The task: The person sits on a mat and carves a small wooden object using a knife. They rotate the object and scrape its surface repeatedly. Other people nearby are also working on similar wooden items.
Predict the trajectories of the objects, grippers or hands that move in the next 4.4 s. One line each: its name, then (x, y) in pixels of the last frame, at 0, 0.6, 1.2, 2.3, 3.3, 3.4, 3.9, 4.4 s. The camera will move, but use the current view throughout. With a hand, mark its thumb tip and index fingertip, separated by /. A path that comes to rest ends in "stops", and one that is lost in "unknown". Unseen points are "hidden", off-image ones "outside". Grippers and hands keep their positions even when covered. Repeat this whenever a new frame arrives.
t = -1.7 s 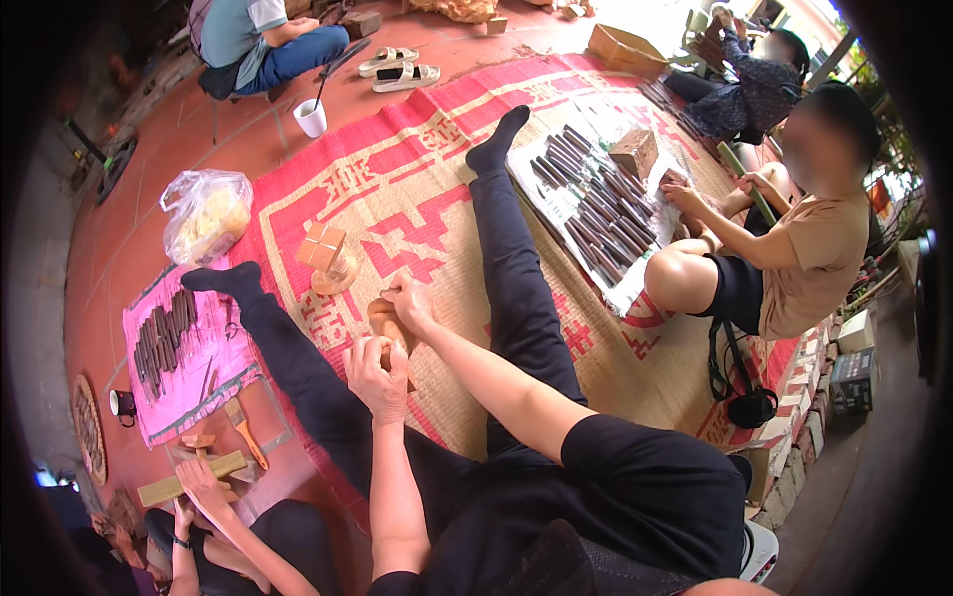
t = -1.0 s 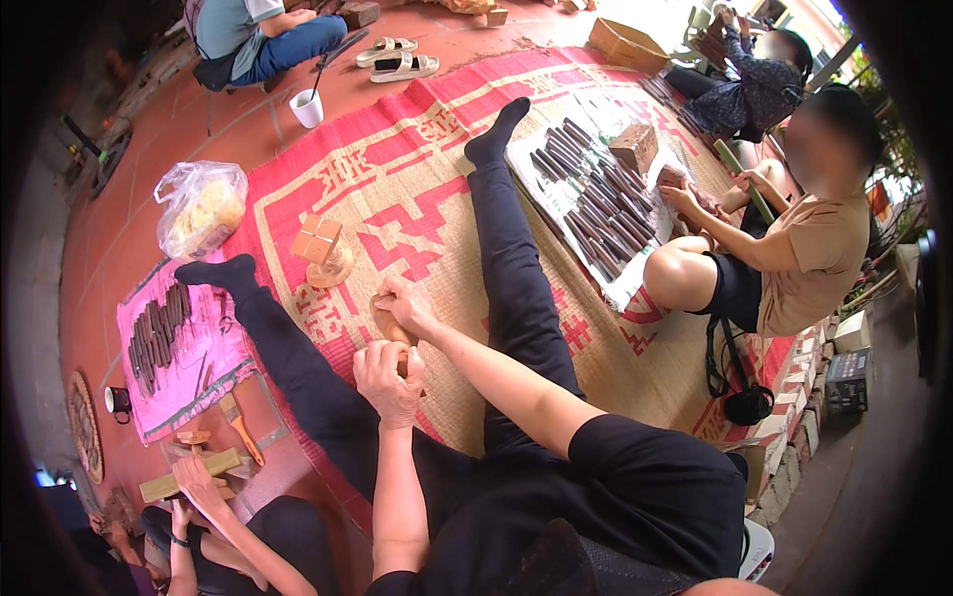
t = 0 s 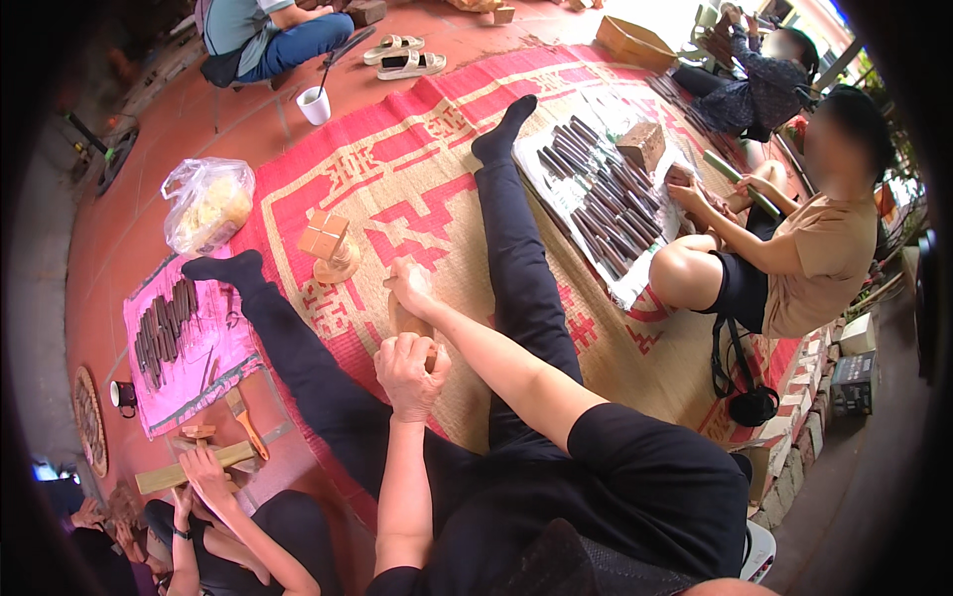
carved wooden figurine with round base: (411, 326) (411, 328) (401, 328) (398, 323) (395, 327) (388, 327) (376, 337) (374, 335)
small metal scraping blade: (392, 270) (404, 269) hidden (412, 276) (413, 285) (402, 297) (414, 299) (407, 294)
left hand: (438, 349)/(430, 352) (431, 354)/(424, 356) (417, 350)/(410, 353) (403, 343)/(398, 344) (399, 342)/(395, 344) (392, 340)/(388, 342) (351, 353)/(355, 355) (353, 351)/(355, 353)
right hand: (384, 281)/(395, 276) (394, 275)/(400, 274) (393, 288)/(399, 285) (404, 279)/(411, 281) (411, 283)/(414, 286) (404, 296)/(407, 297) (413, 301)/(415, 300) (406, 295)/(410, 295)

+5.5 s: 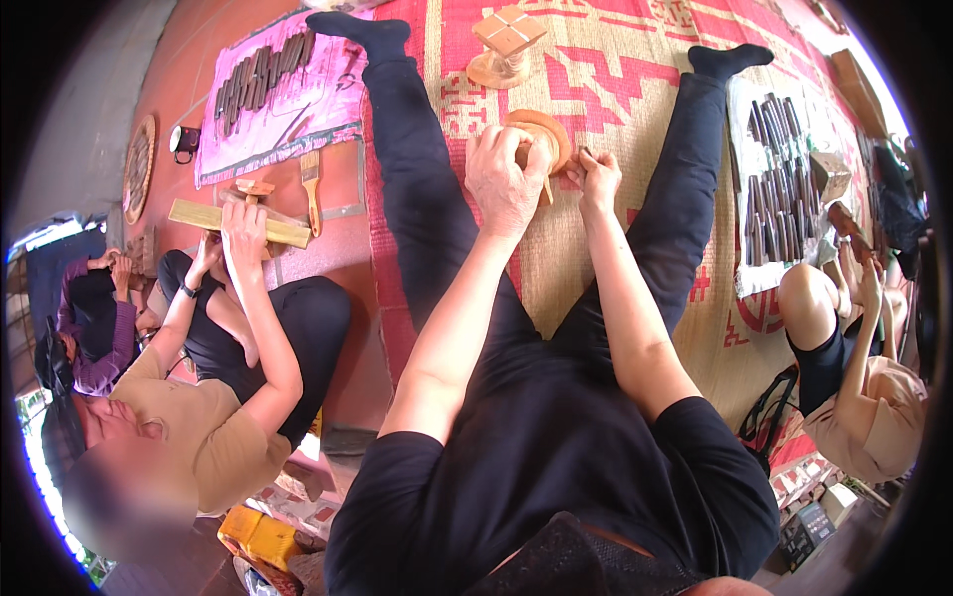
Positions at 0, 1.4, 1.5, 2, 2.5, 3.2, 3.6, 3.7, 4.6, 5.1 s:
carved wooden figurine with round base: (533, 149) (547, 153) (551, 154) (558, 158) (560, 171) (565, 167) (567, 171) (566, 174) stops
small metal scraping blade: (585, 155) (557, 127) (562, 125) (568, 121) (599, 139) (583, 130) (585, 128) (594, 126) (594, 125) (578, 138)
left hand: (537, 141)/(526, 142) (552, 167)/(543, 167) (559, 170)/(550, 170) (566, 182)/(558, 183) (567, 220)/(558, 216) (579, 212)/(570, 207) (585, 221)/(578, 217) (582, 229)/(576, 224) (582, 238)/(576, 234) (584, 238)/(578, 234)
right hand: (578, 147)/(582, 152) (555, 126)/(559, 128) (558, 125)/(562, 129) (561, 120)/(567, 123) (594, 135)/(597, 140) (578, 125)/(584, 133) (577, 123)/(584, 133) (585, 122)/(587, 127) (580, 123)/(584, 126) (573, 134)/(577, 137)

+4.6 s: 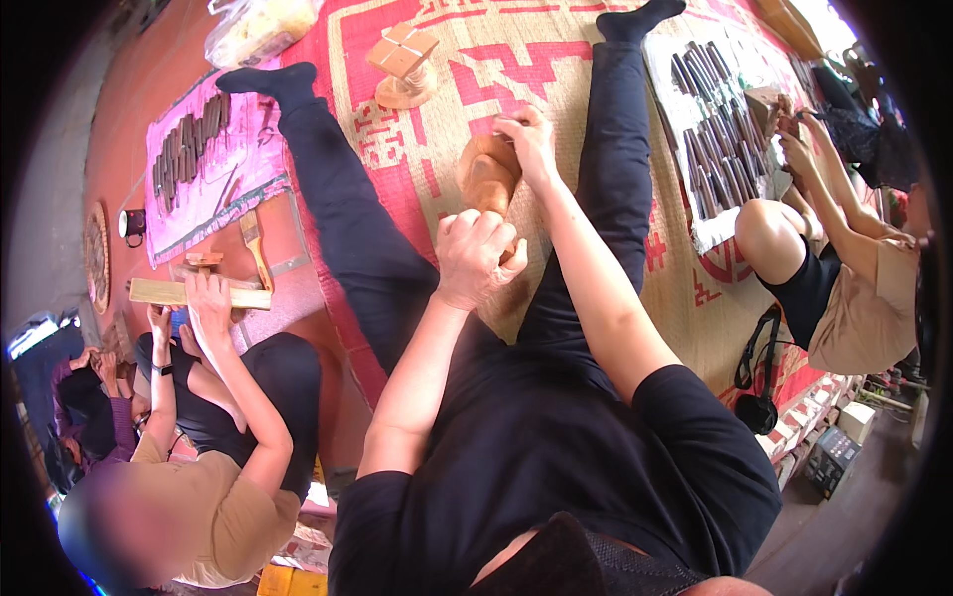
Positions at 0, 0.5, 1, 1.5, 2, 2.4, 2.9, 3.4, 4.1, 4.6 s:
carved wooden figurine with round base: (488, 185) (486, 186) (483, 188) (477, 188) (462, 179) (464, 171) (470, 184) (459, 184) (460, 178) (468, 180)
small metal scraping blade: (509, 121) (495, 138) (525, 135) (532, 143) (527, 149) (488, 143) (480, 147) (507, 156) (485, 149) (501, 142)
left hand: (517, 239)/(509, 238) (518, 238)/(510, 237) (502, 246)/(494, 244) (487, 237)/(478, 237) (456, 201)/(449, 203) (444, 185)/(437, 188) (451, 185)/(441, 184) (431, 194)/(430, 198) (445, 176)/(439, 180) (455, 185)/(447, 188)
right hand: (494, 122)/(500, 124) (489, 135)/(494, 137) (523, 132)/(527, 134) (536, 135)/(532, 126) (525, 145)/(528, 149) (475, 146)/(484, 147) (476, 146)/(480, 145) (501, 156)/(506, 155) (483, 146)/(489, 147) (492, 144)/(497, 147)

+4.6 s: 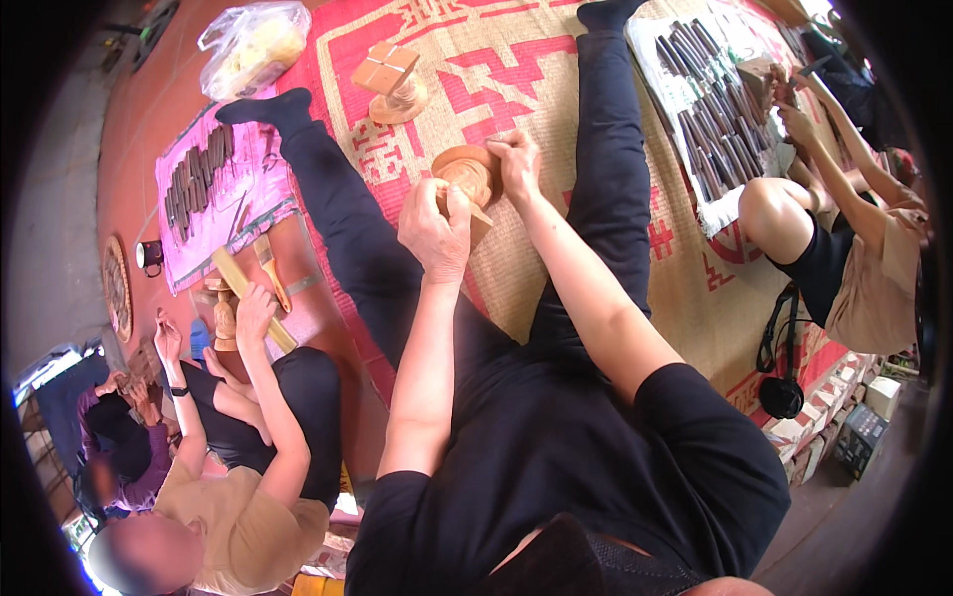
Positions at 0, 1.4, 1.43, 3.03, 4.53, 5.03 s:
carved wooden figurine with round base: (465, 183) (481, 187) (481, 185) (492, 180) stops
left hand: (452, 190)/(445, 194) (496, 205)/(485, 207) (497, 205)/(486, 207) (506, 200)/(493, 205) (512, 198)/(501, 204) (523, 209)/(511, 213)

